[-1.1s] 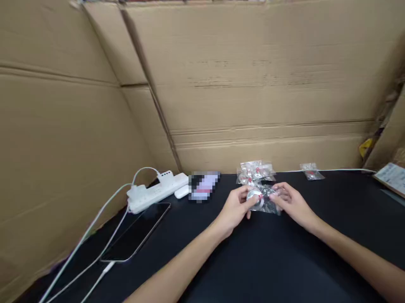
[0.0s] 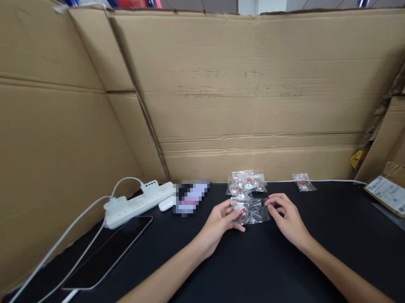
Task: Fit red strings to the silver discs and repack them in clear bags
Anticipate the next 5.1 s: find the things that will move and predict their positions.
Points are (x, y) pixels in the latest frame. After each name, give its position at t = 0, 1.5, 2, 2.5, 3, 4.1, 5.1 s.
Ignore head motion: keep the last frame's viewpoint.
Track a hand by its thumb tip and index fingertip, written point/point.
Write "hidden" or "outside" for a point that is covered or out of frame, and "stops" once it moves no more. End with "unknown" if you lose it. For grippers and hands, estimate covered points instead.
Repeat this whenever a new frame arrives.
clear plastic bag: (251, 210) (253, 224) (251, 225) (230, 215) (221, 219) stops
silver disc: (240, 211) (254, 216) (259, 215) (269, 210) (260, 235) hidden (251, 225)
red string loop: (244, 210) (260, 216) (262, 215) (271, 209) hidden hidden (268, 211)
left hand: (244, 208)/(245, 206) (254, 223)/(254, 216) (253, 219)/(251, 216) (224, 207)/(224, 190) (261, 244)/(271, 219) (257, 224)/(259, 219) (260, 236)/(252, 219)
right hand: (268, 204)/(264, 206) (262, 213)/(260, 214) (263, 214)/(261, 213) (270, 204)/(271, 208) (256, 223)/(259, 227) (260, 229)/(253, 226) (271, 216)/(274, 208)

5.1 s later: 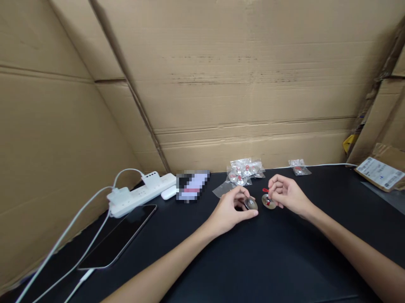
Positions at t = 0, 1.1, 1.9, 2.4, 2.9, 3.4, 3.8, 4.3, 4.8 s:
silver disc: (251, 204) hidden hidden hidden (248, 208) (245, 200) (245, 198) (245, 198) (248, 199)
red string loop: hidden hidden hidden (266, 200) (261, 214) (260, 224) (258, 225) (257, 224) (261, 198)
red string loop: (266, 191) (267, 220) stops
left hand: (259, 212)/(251, 199) (264, 227)/(269, 200) (264, 232)/(268, 200) (262, 225)/(265, 199) (253, 209)/(255, 200) (248, 194)/(242, 195) (247, 194)/(241, 193) (248, 195)/(244, 193) (252, 196)/(248, 194)
right hand: (269, 195)/(271, 188) (266, 203)/(268, 207) (267, 197)/(267, 200) (269, 200)/(271, 199) (269, 215)/(264, 217) (264, 218)/(260, 220) (261, 222)/(261, 227) (260, 226)/(259, 226) (263, 197)/(263, 200)

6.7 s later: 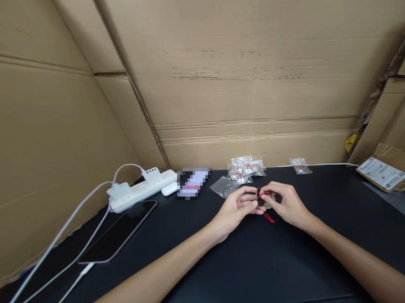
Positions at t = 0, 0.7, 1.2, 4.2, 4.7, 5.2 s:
red string loop: (266, 193) (262, 199) hidden (256, 204) stops
left hand: (261, 202)/(260, 192) (261, 202)/(260, 194) (260, 201)/(256, 203) unknown
right hand: (264, 196)/(260, 198) (263, 200)/(257, 202) (262, 204)/(256, 207) (257, 213)/(254, 196) stops

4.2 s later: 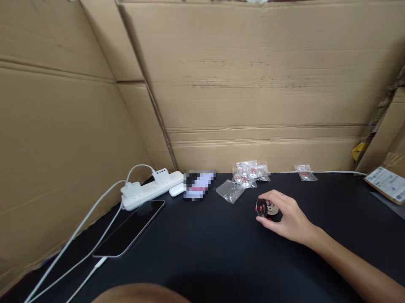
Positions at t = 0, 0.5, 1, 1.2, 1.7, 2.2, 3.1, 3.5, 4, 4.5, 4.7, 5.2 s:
silver disc: (261, 208) (265, 206) (264, 205) (262, 209) (252, 202) (249, 206) hidden hidden hidden (250, 201) stops
silver disc: (271, 207) (271, 207) (271, 207) (271, 207) (271, 207) (271, 207) (263, 214) (255, 198) (260, 201) (266, 199) (266, 200) (269, 198)
red string loop: (261, 208) (262, 206) (262, 207) (261, 209) (251, 202) (249, 206) hidden hidden hidden hidden hidden hidden
red string loop: (271, 220) (271, 220) (271, 220) (271, 220) (271, 220) (271, 220) (263, 202) (269, 197) (268, 202) (273, 199) stops
right hand: (261, 217)/(259, 200) (261, 218)/(258, 201) (261, 217)/(259, 200) (260, 220)/(257, 204) (264, 216)/(264, 214) (273, 221)/(277, 221) (267, 203)/(266, 206) (268, 201)/(266, 197) (268, 203)/(264, 206) (270, 200)/(268, 203) (271, 199)/(270, 203) (266, 196)/(270, 204)

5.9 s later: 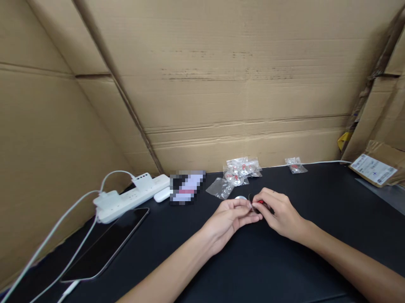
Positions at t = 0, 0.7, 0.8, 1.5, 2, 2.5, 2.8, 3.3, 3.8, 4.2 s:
silver disc: (240, 199) (240, 199) (240, 199) (240, 199) (240, 199) (247, 205) (246, 199) stops
silver disc: (251, 204) (248, 210) (249, 211) (252, 207) (260, 190) (257, 188) (250, 193) (248, 196) stops
red string loop: (262, 203) (255, 210) (256, 213) (254, 205) (260, 190) (259, 181) (258, 185) (257, 190) (254, 195) (252, 197)
left hand: (256, 207)/(252, 209) (254, 208)/(255, 214) (254, 209)/(252, 215) (254, 203)/(250, 212) (238, 193)/(238, 191) (249, 200)/(243, 203) (247, 192)/(247, 198) (245, 193)/(249, 190) (249, 196)/(253, 188) (250, 198)/(250, 189)
right hand: (258, 205)/(253, 207) (252, 222)/(247, 203) (252, 223)/(246, 205) (251, 218)/(256, 203) (262, 188)/(259, 189) (260, 193)/(254, 187) (256, 204)/(249, 191) (258, 204)/(249, 192) (258, 204)/(250, 190) (258, 197)/(253, 187)

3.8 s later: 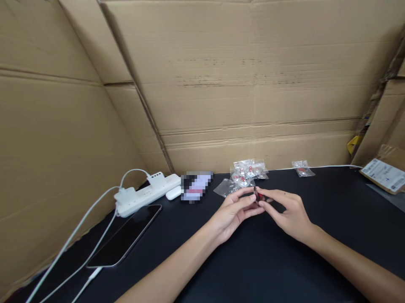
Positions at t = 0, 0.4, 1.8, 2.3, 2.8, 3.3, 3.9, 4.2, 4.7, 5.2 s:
clear plastic bag: (225, 189) (225, 189) (225, 189) (225, 189) (225, 189) (225, 189) (225, 189) (225, 189) (234, 189) (234, 193)
silver disc: (255, 197) (254, 197) (260, 199) (259, 199) (266, 205) (261, 210) (259, 206) (257, 201) (261, 197) (261, 201)
silver disc: (257, 196) (254, 197) (259, 200) (258, 200) (263, 206) (259, 210) (257, 206) (257, 201) stops
red string loop: (261, 196) (258, 197) (262, 201) (264, 199) (265, 205) (263, 212) (261, 208) (260, 204) (264, 198) (262, 200)
left hand: (256, 197)/(259, 189) (256, 198)/(257, 190) (262, 200)/(260, 194) (260, 197)/(264, 199) (263, 204)/(268, 206) (262, 206)/(267, 203) (256, 195)/(263, 205) (253, 192)/(262, 202) (233, 181)/(235, 187) (234, 193)/(231, 189)
right hand: (264, 204)/(256, 191) (264, 198)/(260, 189) (262, 199)/(265, 205) (261, 200)/(267, 206) (264, 203)/(265, 201) (262, 213)/(257, 212) (262, 209)/(263, 207) (260, 204)/(261, 206) (263, 198)/(268, 203) (262, 199)/(265, 203)

